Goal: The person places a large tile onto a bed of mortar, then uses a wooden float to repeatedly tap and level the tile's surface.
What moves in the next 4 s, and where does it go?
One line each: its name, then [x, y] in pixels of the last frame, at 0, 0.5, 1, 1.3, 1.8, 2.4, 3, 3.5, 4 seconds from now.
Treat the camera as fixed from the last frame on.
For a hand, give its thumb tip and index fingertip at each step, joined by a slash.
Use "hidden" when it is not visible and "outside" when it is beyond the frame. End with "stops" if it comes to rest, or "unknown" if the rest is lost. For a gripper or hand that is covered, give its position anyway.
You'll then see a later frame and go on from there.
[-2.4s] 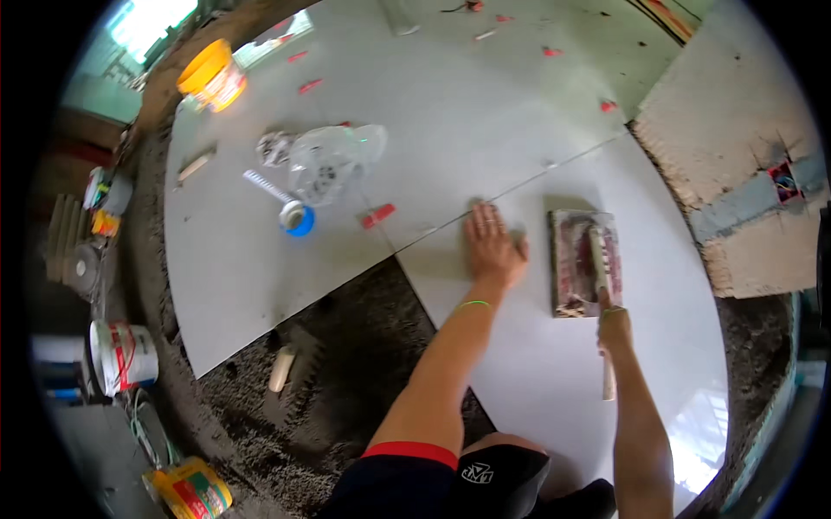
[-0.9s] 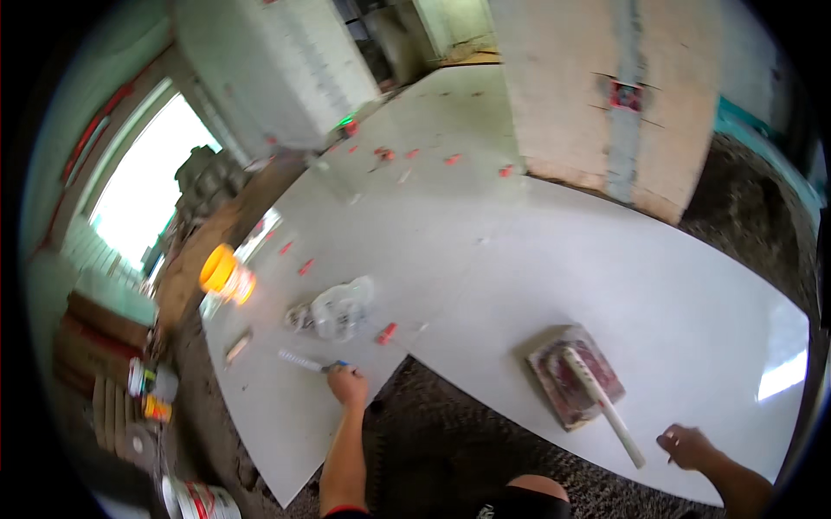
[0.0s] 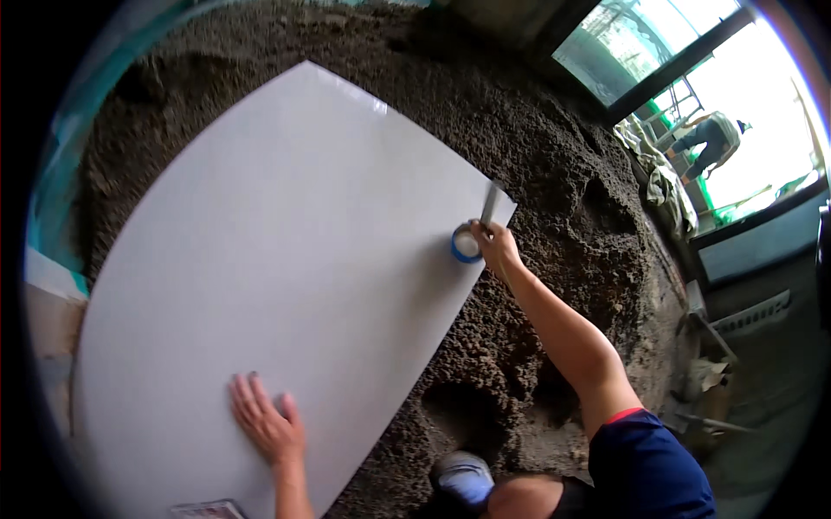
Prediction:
rectangular tapping float with long wooden handle: [208, 511] [208, 511] [208, 511] [208, 511] [208, 511] [208, 511] [208, 511] [208, 511] [172, 431]
blue-based height gauge with metal ruler: [467, 243] [471, 241] [471, 233] [378, 183] [324, 134] [303, 123] [272, 189] [122, 384] outside
right hand: [474, 225]/[474, 227] [505, 267]/[510, 260] [465, 250]/[472, 236] [377, 198]/[381, 186] [321, 148]/[327, 133] [303, 136]/[308, 119] [277, 210]/[278, 192] [149, 375]/[110, 346] [211, 433]/[224, 426]

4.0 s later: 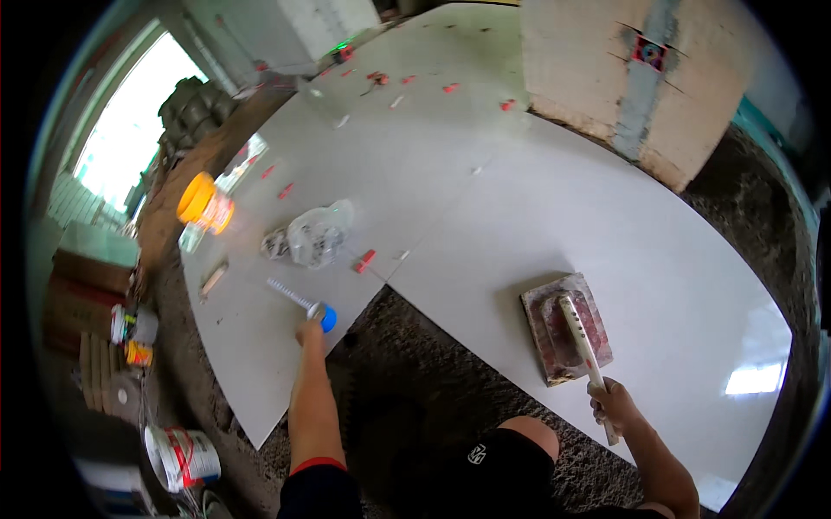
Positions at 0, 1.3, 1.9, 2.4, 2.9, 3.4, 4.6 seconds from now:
rectangular tapping float with long wooden handle: [567, 330] [773, 438] hidden hidden hidden [802, 395] [778, 387]
right hand: [593, 387]/[593, 394] [753, 477]/[736, 484] unknown

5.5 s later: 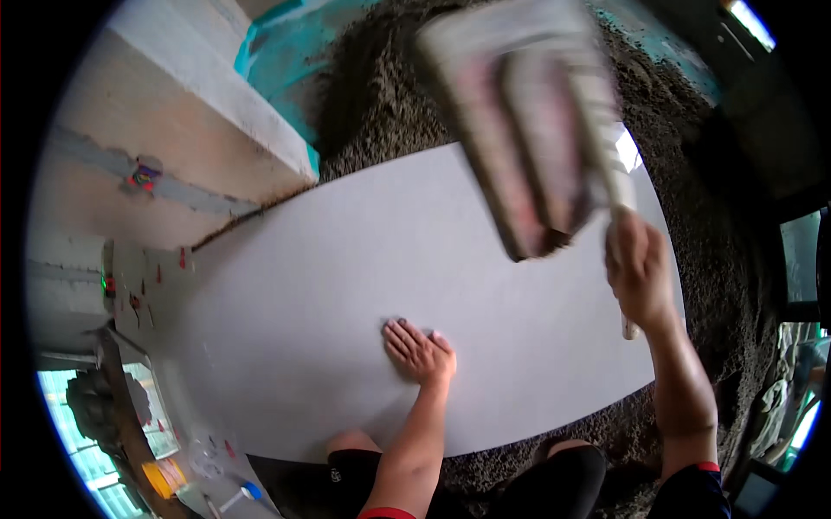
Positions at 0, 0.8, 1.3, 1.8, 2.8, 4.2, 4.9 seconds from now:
rectangular tapping float with long wooden handle: [526, 130] [495, 366] [449, 385] [429, 360] [353, 355] [335, 305] [255, 302]
left hand: [435, 335]/[399, 323] [374, 358]/[344, 333] [299, 421]/[273, 421] [295, 412]/[272, 411] [294, 414]/[270, 413] [243, 385]/[228, 389] [244, 388]/[229, 391]
right hand: [612, 230]/[602, 267] [525, 379]/[530, 394] [482, 405]/[499, 405] [461, 374]/[479, 371] [390, 390]/[399, 370] [352, 309]/[372, 333] [258, 302]/[283, 312]

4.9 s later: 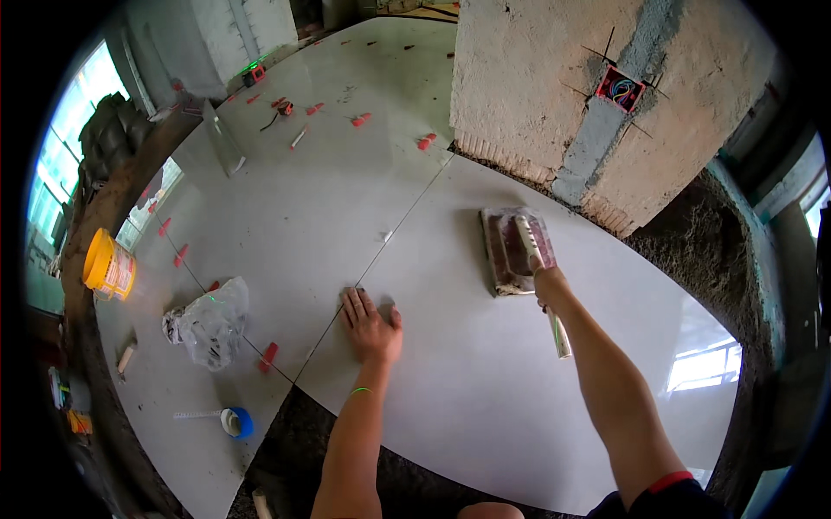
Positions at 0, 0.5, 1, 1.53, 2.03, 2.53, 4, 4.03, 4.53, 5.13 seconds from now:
rectangular tapping float with long wooden handle: [518, 252] [674, 407] [745, 470] [732, 453] [754, 463] [788, 427] [762, 409] [759, 401] [727, 374] [636, 326]
left hand: [392, 308]/[359, 292] [386, 311]/[357, 292] [369, 299]/[349, 285] [631, 412]/[616, 395] [637, 410]/[626, 394] [632, 410]/[622, 395] [641, 414]/[631, 397] [642, 414]/[631, 398] [649, 398]/[637, 380] [462, 266]/[432, 245]
right hand: [532, 257]/[535, 286] [689, 419]/[672, 436] [711, 500]/[696, 502] [679, 458]/[670, 461] [723, 494]/[708, 501] [768, 473]/[756, 480] [722, 451]/[719, 448] [718, 434]/[714, 431] [685, 376]/[675, 387] [659, 373]/[659, 390]

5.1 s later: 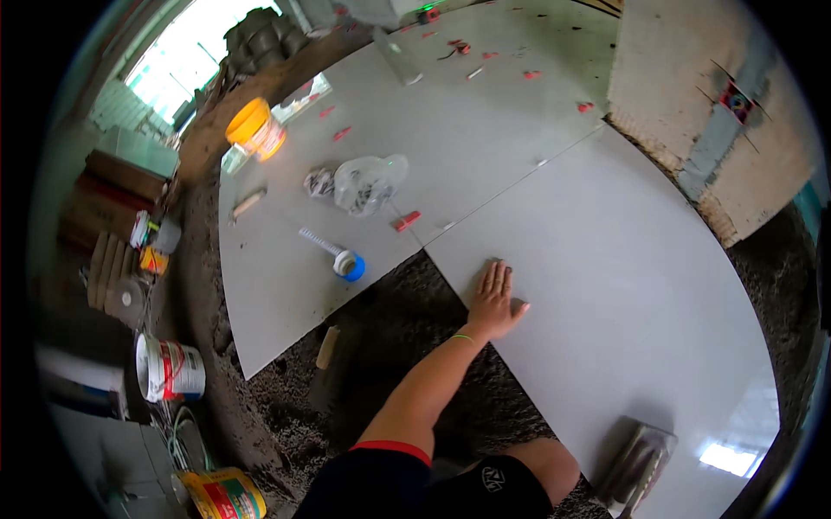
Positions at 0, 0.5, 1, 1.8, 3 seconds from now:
rectangular tapping float with long wooden handle: [636, 465] [699, 360] [744, 350] [677, 378] [672, 267]
right hand: [635, 507]/outside [707, 420]/[704, 430] [745, 405]/[734, 411] [695, 428]/[688, 452] [599, 135]/[603, 152]

